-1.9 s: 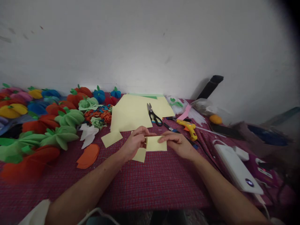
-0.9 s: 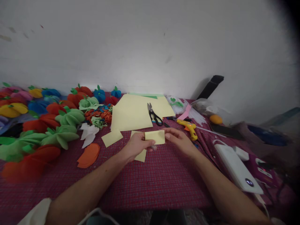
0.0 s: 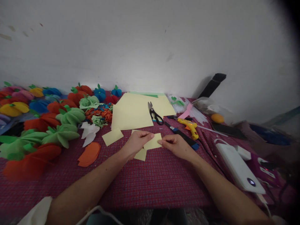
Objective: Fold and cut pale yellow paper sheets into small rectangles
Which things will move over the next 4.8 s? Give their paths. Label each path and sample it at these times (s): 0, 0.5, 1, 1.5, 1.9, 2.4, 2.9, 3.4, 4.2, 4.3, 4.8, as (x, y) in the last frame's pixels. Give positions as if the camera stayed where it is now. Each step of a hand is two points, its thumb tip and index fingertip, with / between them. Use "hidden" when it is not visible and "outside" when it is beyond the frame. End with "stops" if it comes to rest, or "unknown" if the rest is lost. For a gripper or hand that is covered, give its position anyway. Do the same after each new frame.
pale yellow paper piece: (153, 142) (153, 142) (153, 142) (153, 142) (152, 147) (150, 149) (155, 134) (155, 133) (158, 136) (158, 137) (155, 142)
left hand: (155, 135)/(156, 139) (155, 135)/(156, 138) (154, 134)/(155, 137) (155, 134)/(156, 136) (158, 142)/(156, 146) (158, 142)/(155, 146) (156, 135)/(157, 135) (155, 137)/(155, 140) (151, 129)/(155, 135) (152, 130)/(154, 136) (157, 137)/(157, 141)
right hand: (161, 142)/(165, 149) (161, 142)/(165, 150) (162, 143)/(160, 150) (161, 144)/(162, 149) (160, 148)/(162, 153) (159, 150)/(161, 155) (163, 138)/(163, 143) (165, 136)/(162, 141) (164, 139)/(161, 142) (164, 139)/(161, 143) (160, 143)/(159, 149)

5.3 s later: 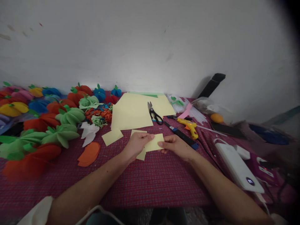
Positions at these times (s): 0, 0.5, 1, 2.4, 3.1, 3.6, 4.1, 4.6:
pale yellow paper piece: (154, 142) (157, 147) (157, 148) (154, 140) (156, 148) (156, 152) (163, 147) (158, 151)
left hand: (156, 135)/(155, 143) (158, 139)/(156, 147) (158, 140)/(157, 147) (156, 135)/(156, 136) (159, 140)/(158, 143) (160, 143)/(158, 147) (157, 140)/(156, 146) (159, 144)/(158, 150)
right hand: (160, 143)/(159, 149) (161, 139)/(161, 142) (161, 139)/(161, 142) (160, 144)/(160, 149) (161, 139)/(160, 142) (161, 141)/(161, 145) (167, 137)/(168, 140) (163, 140)/(163, 144)

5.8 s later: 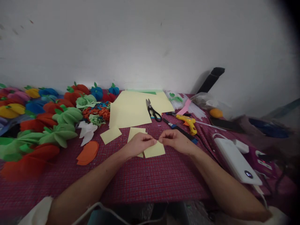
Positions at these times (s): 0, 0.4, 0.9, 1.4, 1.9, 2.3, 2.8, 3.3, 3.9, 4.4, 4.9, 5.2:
pale yellow paper piece: (154, 149) (161, 147) (162, 140) (157, 137) (155, 149) (157, 151) (157, 145) (155, 148) (154, 146) (155, 151) (154, 143) (153, 143)
folded pale yellow paper rectangle: (111, 135) (111, 135) (111, 135) (111, 135) (111, 135) (111, 135) (111, 135) (111, 135) (113, 134) (126, 135) (152, 134) (151, 134)
left hand: (157, 142)/(153, 149) (156, 140)/(151, 148) (157, 138)/(157, 146) (156, 136)/(156, 141) (157, 140)/(155, 146) (156, 142)/(152, 149) (153, 139)/(150, 146) (149, 143)/(147, 151) (110, 132)/(107, 131) (121, 133)/(120, 136) (150, 135)/(150, 134) (149, 137)/(152, 139)
right hand: (160, 141)/(160, 143) (166, 137)/(166, 140) (169, 131)/(169, 134) (162, 142)/(162, 146) (159, 140)/(158, 142) (159, 141)/(160, 144) (167, 133)/(167, 136) (161, 138)/(160, 140) (158, 139)/(156, 139) (162, 141)/(159, 142) (161, 136)/(160, 138) (159, 137)/(157, 138)

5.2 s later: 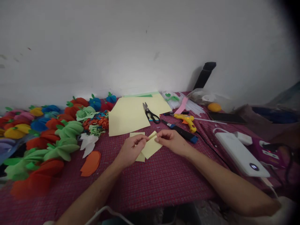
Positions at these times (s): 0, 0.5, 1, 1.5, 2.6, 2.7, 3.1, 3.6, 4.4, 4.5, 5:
pale yellow paper piece: (151, 147) (150, 147) (151, 145) (152, 149) (156, 147) (158, 143) (151, 156) (150, 157) (154, 159) stops
left hand: (147, 141)/(150, 142) (149, 143)/(150, 145) (148, 143)/(148, 140) (150, 144)/(153, 147) (139, 138)/(139, 145) (133, 132)/(135, 138) (149, 147)/(150, 154) (149, 149)/(148, 156) (151, 150)/(149, 156) (152, 152)/(148, 160) (151, 151)/(147, 160)
right hand: (156, 139)/(155, 141) (155, 141)/(155, 140) (157, 138)/(157, 134) (155, 142)/(153, 144) (160, 140)/(161, 143) (161, 138)/(162, 141) (156, 146)/(157, 150) (154, 147)/(154, 150) (156, 148)/(156, 151) (157, 147)/(156, 150) (153, 150)/(153, 153)

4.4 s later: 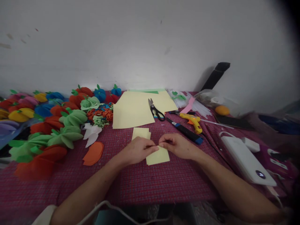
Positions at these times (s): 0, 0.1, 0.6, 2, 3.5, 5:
pale yellow paper piece: (158, 156) (158, 157) (157, 157) (163, 131) (118, 152) (118, 147)
pale yellow paper sheet: (141, 138) (141, 138) (141, 138) (141, 138) (141, 138) (141, 123)
left hand: (157, 146)/(153, 152) (157, 148)/(152, 156) (156, 148)/(151, 156) (150, 135)/(152, 129) (114, 153)/(111, 141) (141, 124)/(145, 127)
right hand: (162, 145)/(160, 148) (162, 144)/(161, 147) (158, 147)/(158, 149) (163, 136)/(162, 137) (158, 142)/(155, 143) (161, 142)/(158, 145)

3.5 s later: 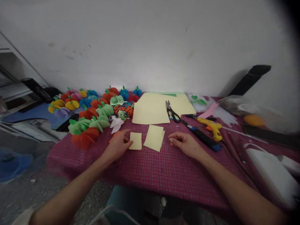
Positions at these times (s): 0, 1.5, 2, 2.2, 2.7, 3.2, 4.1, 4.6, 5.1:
pale yellow paper sheet: (154, 137) (159, 119) (171, 133) (171, 134) (171, 137) (173, 134) (168, 129) (165, 135) (164, 136)
left hand: (133, 140)/(131, 131) (158, 120)/(160, 124) (168, 133)/(170, 138) (169, 133)/(171, 138) (166, 133)/(172, 130) (165, 133)/(169, 133) (167, 132)/(165, 127) (169, 132)/(168, 134) (167, 131)/(165, 136)
right hand: (171, 139)/(168, 139) (174, 138)/(171, 140) (176, 132)/(172, 132) (175, 135)/(168, 131) (177, 135)/(172, 130) (178, 134)/(173, 135) (178, 132)/(174, 128) (170, 139)/(172, 144) (170, 139)/(171, 144)

